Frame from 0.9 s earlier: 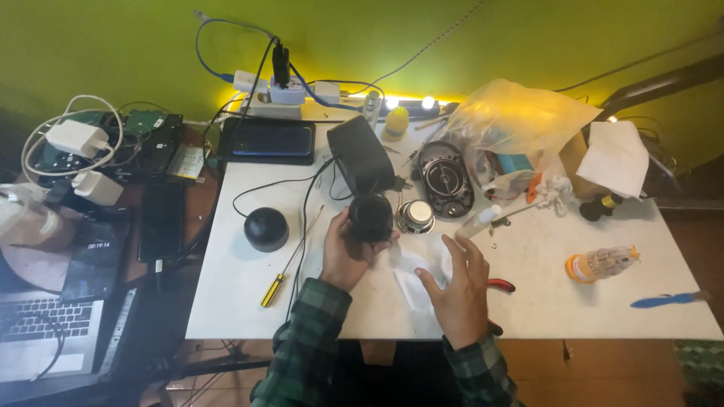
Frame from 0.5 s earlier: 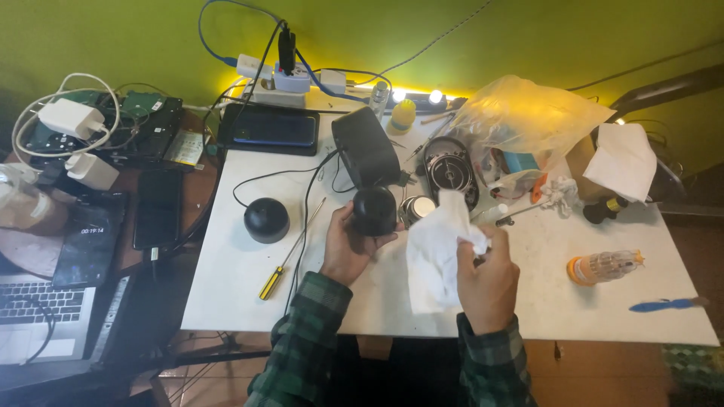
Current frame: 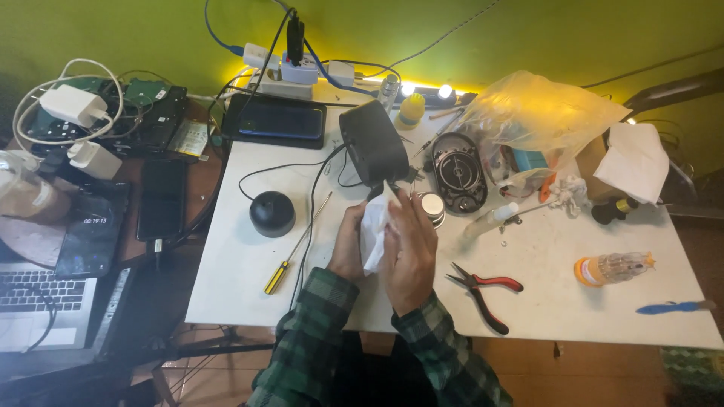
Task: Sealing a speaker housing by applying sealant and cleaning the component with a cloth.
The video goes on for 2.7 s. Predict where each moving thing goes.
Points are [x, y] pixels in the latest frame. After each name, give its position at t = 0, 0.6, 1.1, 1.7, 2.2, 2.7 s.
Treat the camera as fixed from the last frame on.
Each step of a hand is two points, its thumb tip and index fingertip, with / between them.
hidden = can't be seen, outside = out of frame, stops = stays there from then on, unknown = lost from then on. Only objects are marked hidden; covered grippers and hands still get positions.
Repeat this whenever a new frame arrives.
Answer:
white cleaning cloth: [376, 227] [381, 195] [374, 193] [382, 195] [423, 218] [387, 199]
left hand: [366, 202]/[386, 207] [367, 201]/[390, 207] [388, 251]/[374, 213] [370, 198]/[389, 199] [357, 196]/[395, 199] [365, 202]/[390, 202]
right hand: [388, 223]/[386, 209] [380, 225]/[374, 200] [374, 223]/[373, 199] [386, 224]/[379, 202] [441, 236]/[446, 218] [387, 218]/[389, 194]

